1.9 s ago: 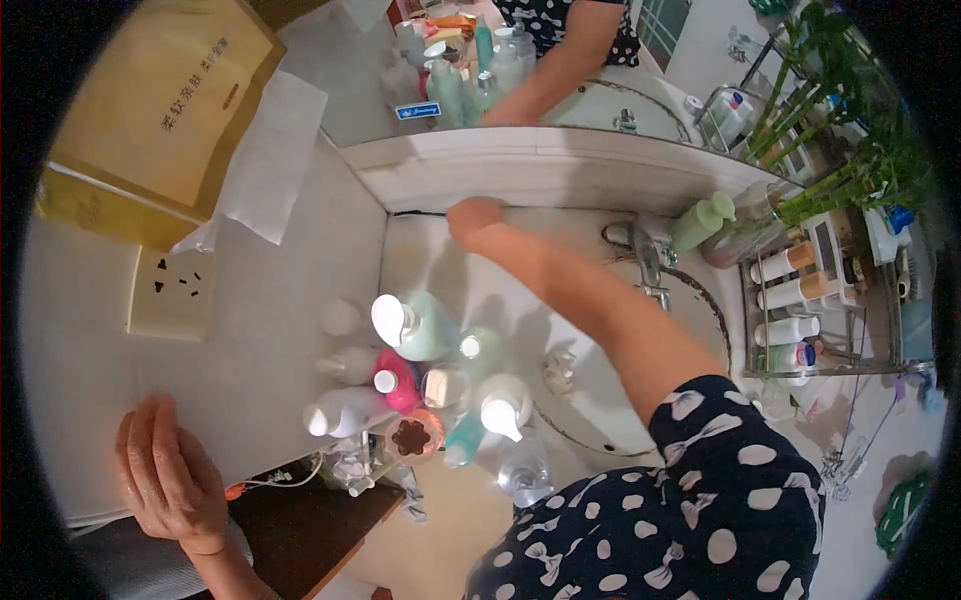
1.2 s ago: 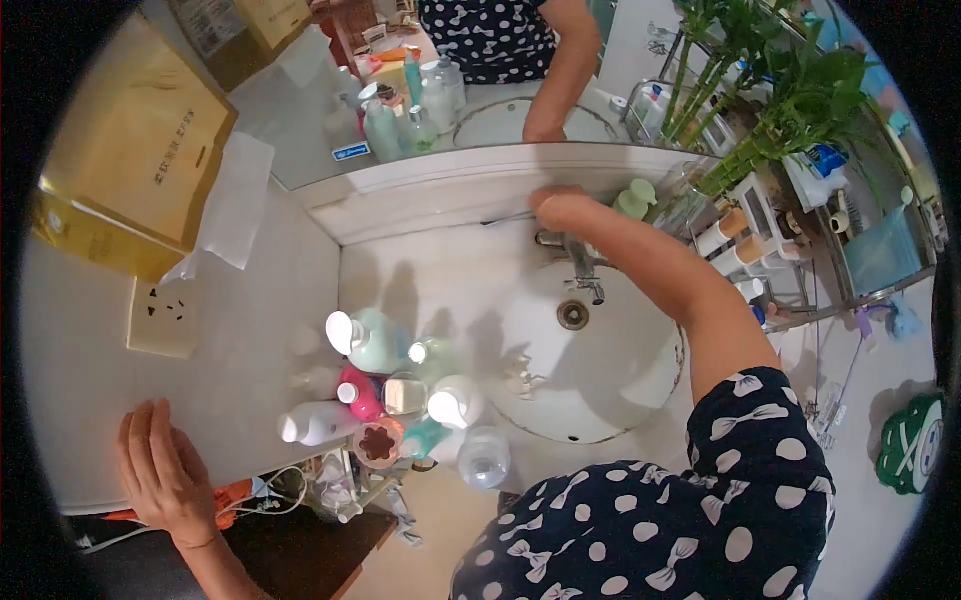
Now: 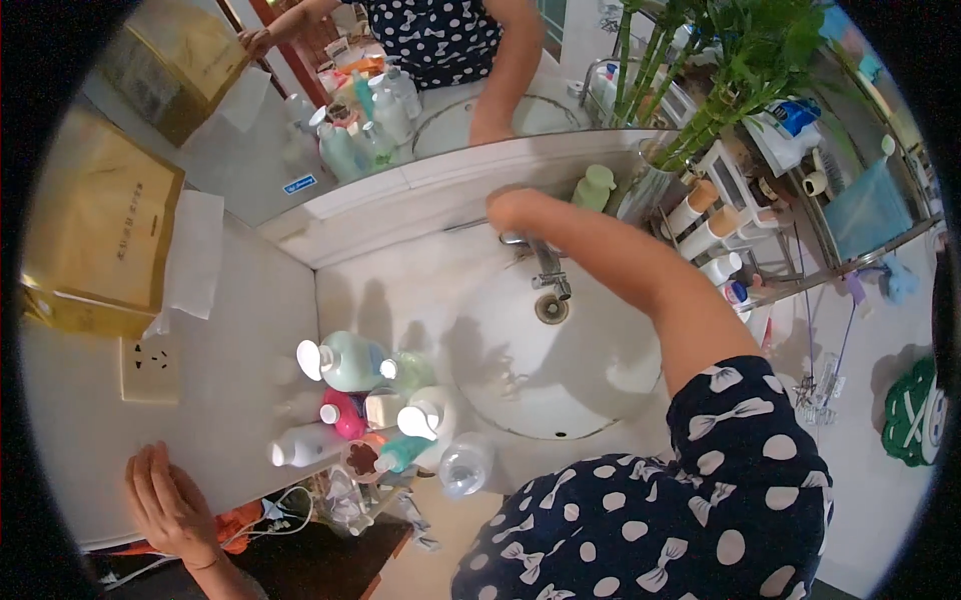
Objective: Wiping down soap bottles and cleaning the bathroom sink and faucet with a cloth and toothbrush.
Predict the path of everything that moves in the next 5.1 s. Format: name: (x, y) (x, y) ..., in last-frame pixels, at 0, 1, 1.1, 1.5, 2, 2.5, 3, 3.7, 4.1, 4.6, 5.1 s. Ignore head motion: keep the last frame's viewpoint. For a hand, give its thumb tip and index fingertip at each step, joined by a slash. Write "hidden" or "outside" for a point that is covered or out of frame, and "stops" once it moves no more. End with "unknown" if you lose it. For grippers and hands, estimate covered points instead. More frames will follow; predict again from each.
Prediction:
black narrow cleaning brush: (475, 223) (441, 240) (420, 277) (484, 271) (512, 266) (517, 269) (561, 277) (565, 261) (579, 262) (600, 305) (601, 283)
left hand: (158, 466)/(151, 443) (157, 467)/(151, 444) (156, 470)/(150, 447) (155, 468)/(149, 447) (160, 463)/(150, 441) (158, 467)/(148, 442) (153, 466)/(147, 444) (156, 460)/(149, 436) (470, 290)/(499, 244) (580, 195)/(593, 167) (578, 164)/(580, 129)
right hand: (503, 219)/(502, 217) (463, 265)/(466, 264) (454, 294)/(458, 293) (478, 277)/(480, 284) (512, 295)/(518, 299) (518, 300)/(522, 300) (566, 296)/(569, 298) (584, 281)/(589, 282) (598, 287)/(599, 291) (612, 333)/(611, 325) (614, 317)/(610, 312)

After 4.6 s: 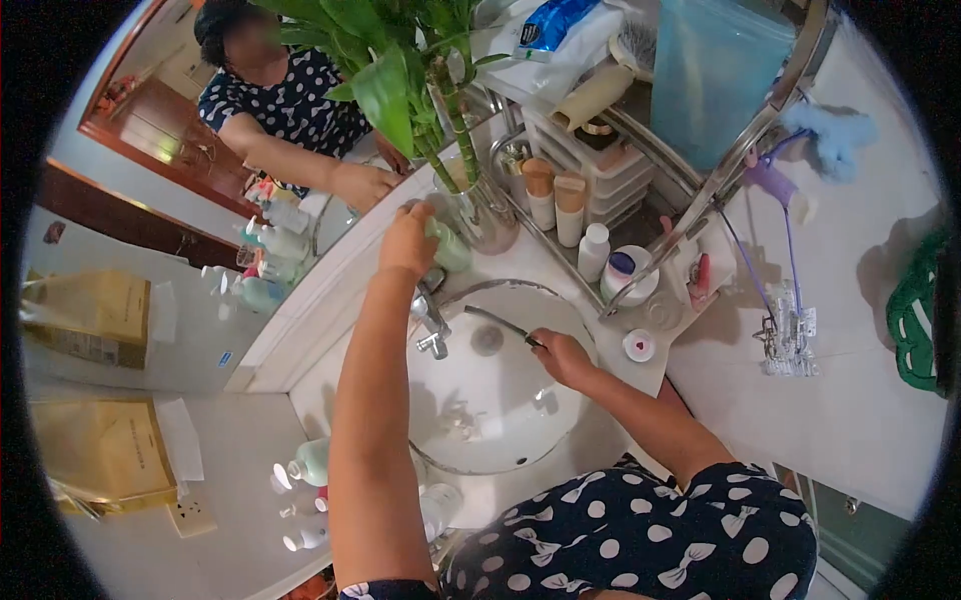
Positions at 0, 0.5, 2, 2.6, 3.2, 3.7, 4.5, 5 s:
black narrow cleaning brush: (512, 327) (502, 307) (462, 319) (459, 301) (473, 314) (398, 303) (471, 293) (474, 318)
light green pump bottle: (446, 244) (382, 264) (312, 427) stops
chrome faucet lever: (420, 300) (420, 300) (420, 300) (420, 300) (420, 300) (406, 288) stops
left hand: (431, 244)/(430, 210) (349, 267)/(335, 235) (295, 433)/(277, 420) (296, 418)/(279, 383) (435, 355)/(448, 353) (451, 346)/(465, 337) (457, 349)/(458, 352) (378, 328)/(386, 335)
right hand: (534, 348)/(532, 339) (528, 334)/(524, 329) (480, 346)/(483, 347) (467, 333)/(468, 344) (490, 344)/(490, 348) (423, 320)/(417, 298) (472, 322)/(474, 319) (490, 346)/(494, 342)

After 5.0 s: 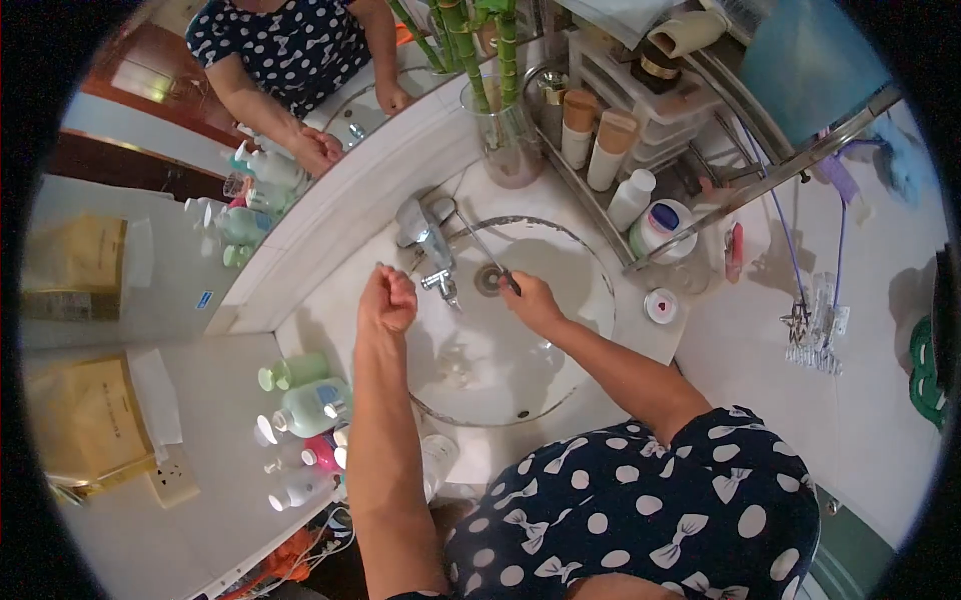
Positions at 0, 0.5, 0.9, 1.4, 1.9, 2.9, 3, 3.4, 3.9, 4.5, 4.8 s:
black narrow cleaning brush: (490, 255) (474, 243) (486, 234) (482, 235) (471, 234) (471, 277) (475, 277) (479, 269) (491, 260) (487, 214) (482, 210)
left hand: (383, 258)/(393, 267) (372, 178)/(397, 204) (373, 213)/(390, 219) (459, 295)/(478, 293) (426, 237)/(448, 238) (447, 284)/(440, 277) (448, 284)/(434, 276) (447, 278)/(433, 283) (438, 228)/(414, 223) (371, 332)/(360, 301) (330, 431)/(319, 403)
right hand: (504, 287)/(508, 283) (487, 264)/(492, 265) (494, 259)/(497, 262) (496, 258)/(485, 268) (486, 272)/(476, 284) (489, 292)/(484, 308) (492, 292)/(488, 307) (497, 287)/(496, 302) (507, 280)/(509, 287) (517, 212)/(517, 212) (515, 210)/(513, 210)

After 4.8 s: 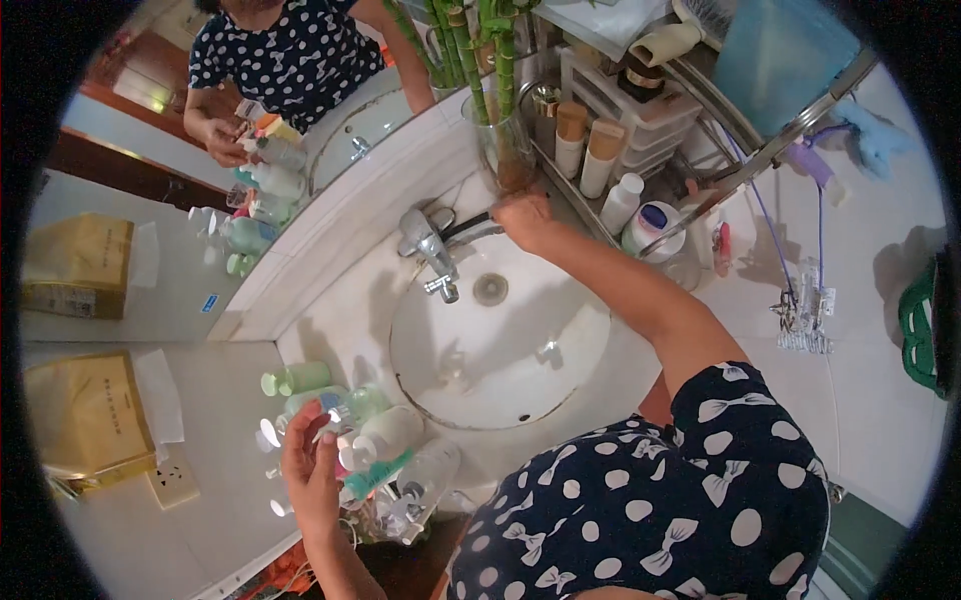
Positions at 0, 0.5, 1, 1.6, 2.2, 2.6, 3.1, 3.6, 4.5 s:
black narrow cleaning brush: (473, 222) (481, 225) (490, 219) (491, 229) (471, 229) (463, 237) (442, 255) (507, 222) (453, 277)
left hand: (332, 437)/(320, 411) (321, 460)/(308, 436) unknown
right hand: (505, 221)/(503, 221) (520, 227)/(518, 228) (529, 227)/(525, 227) (497, 256)/(496, 265) (482, 243)/(475, 253) (472, 259)/(467, 271) (467, 259)/(462, 268) (501, 247)/(496, 257) (475, 290)/(472, 295)

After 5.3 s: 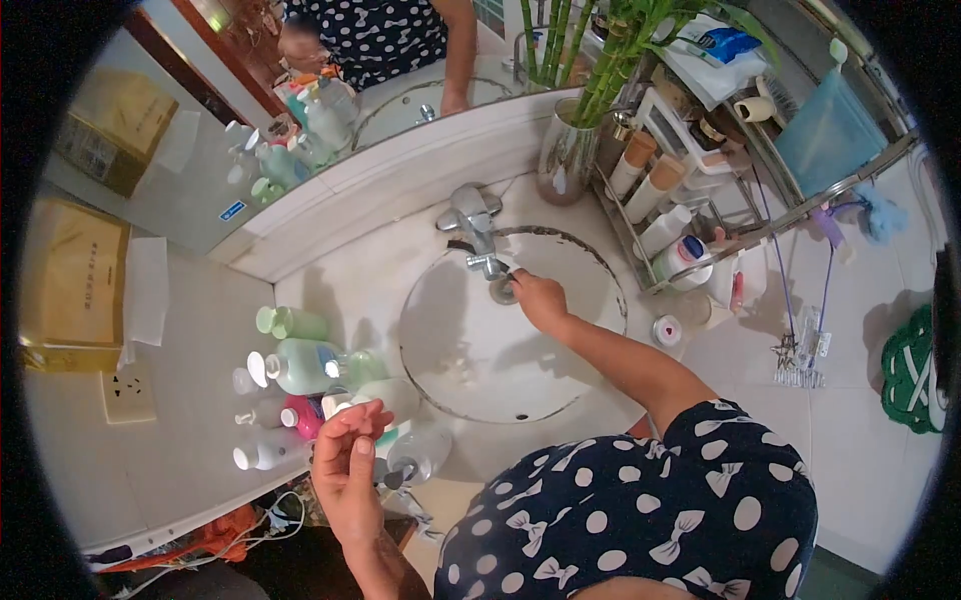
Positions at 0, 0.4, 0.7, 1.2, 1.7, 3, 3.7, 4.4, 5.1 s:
black narrow cleaning brush: (486, 261) (449, 279) (441, 243) (443, 256) (451, 277) (516, 249) (452, 239) (462, 245) (472, 300)
left hand: (367, 436)/(363, 413) (372, 433)/(370, 414) (378, 432)/(375, 412) (375, 438)/(367, 408) (373, 437)/(371, 415) (386, 437)/(382, 414) (401, 441)/(394, 412) (409, 452)/(406, 422) (259, 494)/(249, 479)
right hand: (514, 285)/(520, 284) (460, 316)/(461, 302) (431, 277)/(433, 278) (437, 290)/(440, 283) (443, 308)/(445, 309) (528, 269)/(528, 262) (445, 268)/(446, 273) (467, 279)/(467, 285) (490, 327)/(497, 335)

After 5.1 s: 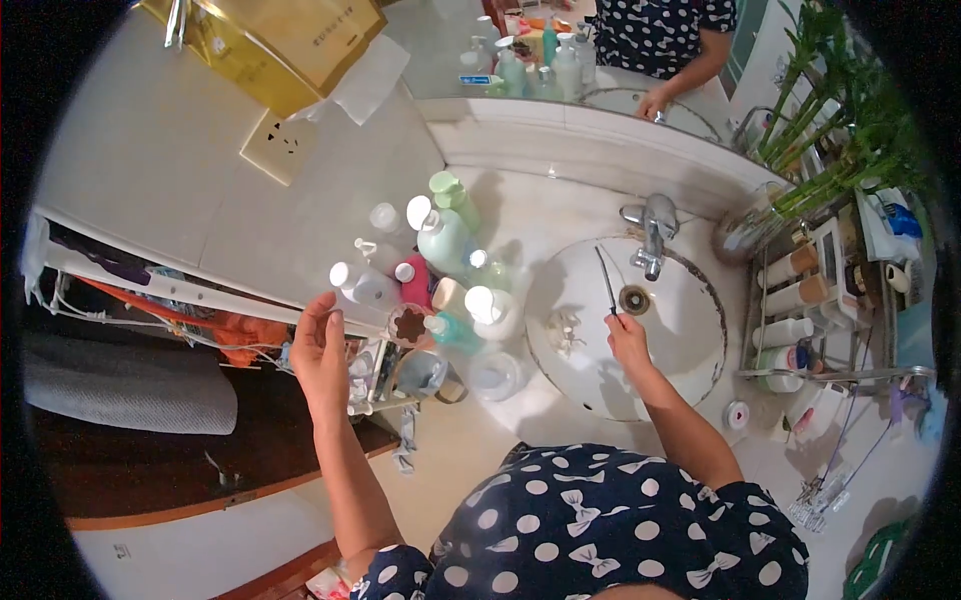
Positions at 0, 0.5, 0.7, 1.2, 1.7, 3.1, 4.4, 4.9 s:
black narrow cleaning brush: (608, 286) (600, 306) (604, 314) (590, 290) (598, 287) (599, 304) (616, 321) (627, 323)
left hand: (339, 311)/(336, 294) (383, 263)/(385, 246) (394, 259)/(396, 240) (421, 202)/(422, 176) (415, 201)/(413, 225) (418, 211)/(432, 227) (635, 225)/(635, 199) (614, 200)/(596, 183)
right hand: (608, 318)/(608, 329) (605, 336)/(605, 343) (612, 338)/(609, 347) (612, 318)/(599, 322) (615, 316)/(603, 320) (615, 333)/(604, 336) (622, 351)/(615, 352) (631, 348)/(627, 349)

